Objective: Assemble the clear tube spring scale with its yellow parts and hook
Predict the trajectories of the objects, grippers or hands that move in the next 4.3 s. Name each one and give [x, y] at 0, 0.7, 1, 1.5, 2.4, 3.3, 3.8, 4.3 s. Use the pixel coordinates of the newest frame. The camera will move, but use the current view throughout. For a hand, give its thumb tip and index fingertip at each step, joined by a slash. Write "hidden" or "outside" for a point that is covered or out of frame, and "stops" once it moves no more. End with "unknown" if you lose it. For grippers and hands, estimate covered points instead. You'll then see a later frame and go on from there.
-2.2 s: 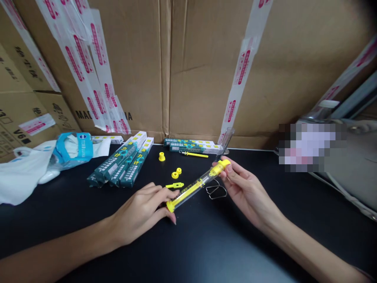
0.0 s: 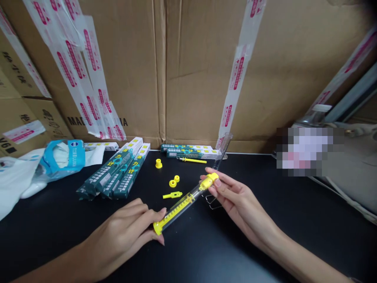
clear tube spring scale with yellow ends: [185, 203] [184, 204] [185, 203] [185, 203] [185, 199] [174, 192] [175, 195] [161, 218]
left hand: [163, 232]/[167, 218] [164, 231]/[168, 220] [165, 232]/[168, 220] [164, 233]/[167, 223] [160, 221]/[164, 208] [143, 197]/[153, 192] [158, 210]/[156, 194] [176, 232]/[172, 211]
right hand: [212, 179]/[208, 169] [212, 180]/[208, 170] [213, 178]/[210, 180] [214, 180]/[210, 174] [214, 180]/[212, 182] [205, 189]/[201, 180] [201, 196]/[198, 186] [182, 227]/[184, 217]

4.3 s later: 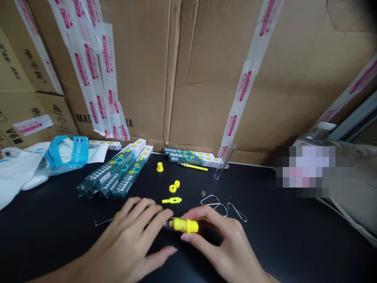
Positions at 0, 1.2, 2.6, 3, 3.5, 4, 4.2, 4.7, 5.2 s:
clear tube spring scale with yellow ends: [160, 222] [151, 214] [153, 220] [153, 221] [154, 216] [149, 222] [148, 223] [148, 224] [150, 225]
metal wire loop handle: [210, 202] [208, 208] [187, 226] [187, 227] [188, 224] [182, 231] [184, 231] [180, 235] [184, 227]
left hand: [174, 239]/[172, 216] [179, 215]/[175, 212] [187, 233]/[176, 226] [183, 228]/[177, 226] [189, 237]/[179, 218] [169, 222]/[172, 227] [171, 221]/[172, 229] [166, 222]/[170, 227] [175, 219]/[175, 228]
right hand: [181, 235]/[183, 224] [210, 198]/[209, 205] [190, 227]/[187, 228] [197, 233]/[185, 218] [202, 227]/[183, 209] [192, 231]/[188, 236] [194, 233]/[190, 246] [187, 241]/[177, 221] [192, 226]/[183, 229]

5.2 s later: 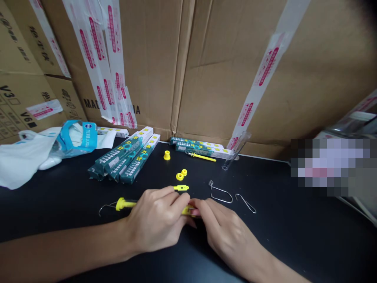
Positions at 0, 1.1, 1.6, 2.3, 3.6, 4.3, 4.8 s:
clear tube spring scale with yellow ends: [158, 208] [161, 210] [160, 212] [170, 202] [171, 204] [169, 211] [170, 206]
metal wire loop handle: [193, 212] [199, 218] [193, 215] [197, 210] [195, 197] [208, 226] [199, 213]
left hand: [182, 205]/[182, 213] [200, 223]/[181, 216] [196, 220]/[181, 217] [194, 208]/[190, 202] [187, 201]/[188, 201] [198, 221]/[190, 211] [194, 210]/[189, 201]
right hand: [201, 212]/[191, 215] [206, 209]/[189, 207] [190, 230]/[188, 209] [195, 217]/[197, 213] [204, 214]/[199, 199] [219, 215]/[202, 204] [212, 207]/[206, 192]

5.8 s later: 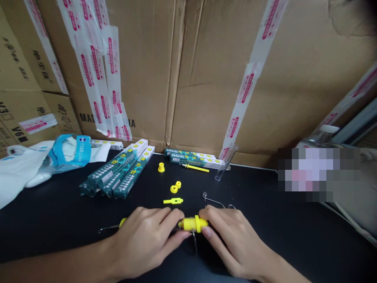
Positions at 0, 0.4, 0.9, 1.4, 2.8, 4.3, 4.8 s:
clear tube spring scale with yellow ends: [165, 225] [165, 225] [164, 225] [164, 225] [164, 222] [188, 200] [186, 203]
metal wire loop handle: [195, 243] [191, 246] [199, 243] [201, 243] [195, 230] [204, 197] [213, 186]
left hand: [189, 230]/[182, 225] [188, 233]/[183, 225] [188, 231]/[181, 227] [186, 232]/[182, 229] [186, 225]/[184, 209] [169, 216]/[171, 204] [155, 243]/[168, 216]
right hand: [204, 228]/[200, 231] [202, 224]/[207, 240] [199, 220]/[188, 207] [196, 227]/[192, 215] [209, 204]/[206, 217] [213, 198]/[206, 187] [222, 184]/[213, 175]

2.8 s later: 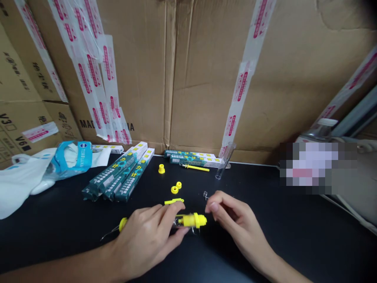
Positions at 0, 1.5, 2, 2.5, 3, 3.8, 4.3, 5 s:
clear tube spring scale with yellow ends: [165, 222] [188, 200] [186, 204] [198, 198] [191, 203] [189, 212] [194, 205] [188, 217]
metal wire loop handle: [196, 230] [204, 197] [212, 185] [228, 178] [218, 184] [202, 203] [205, 198] [198, 202]
left hand: [186, 224]/[184, 209] [170, 217]/[172, 205] [156, 243]/[169, 217] [156, 238]/[175, 207] [158, 238]/[177, 207] [149, 263]/[172, 221] [160, 232]/[171, 215] [164, 250]/[168, 234]
right hand: [208, 204]/[207, 216] [212, 198]/[205, 187] [220, 183]/[212, 175] [231, 173]/[228, 166] [223, 180]/[219, 174] [221, 189]/[207, 177] [213, 194]/[192, 191] [197, 209]/[190, 206]

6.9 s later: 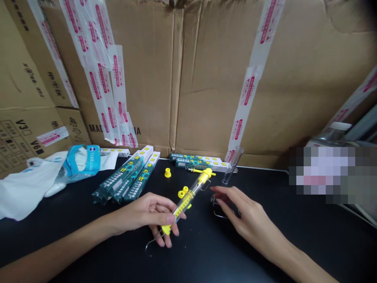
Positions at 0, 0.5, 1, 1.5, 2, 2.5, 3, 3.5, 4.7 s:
clear tube spring scale with yellow ends: [188, 199] [196, 215] [195, 211] [211, 205] [199, 208] [218, 212] [231, 198] [232, 198] [271, 172]
metal wire loop handle: [204, 186] [215, 212] [225, 197] [245, 186] [222, 187] [230, 197] [244, 185] [245, 187] [286, 165]
long teal and white product box: [201, 164] [201, 164] [201, 164] [201, 164] [201, 164] [201, 164] [205, 164] hidden [169, 185]
left hand: [181, 220]/[186, 221] [181, 236]/[190, 241] [182, 230]/[189, 232] [171, 243]/[186, 223] [169, 250]/[187, 204] [192, 236]/[195, 203] [183, 169]/[190, 158] unknown
right hand: [218, 201]/[212, 189] [218, 202]/[204, 190] [227, 192]/[216, 185] [245, 180]/[238, 171] [229, 186]/[220, 183] [228, 195]/[212, 188] [243, 186]/[229, 182] [245, 186]/[230, 182] [287, 165]/[274, 161]

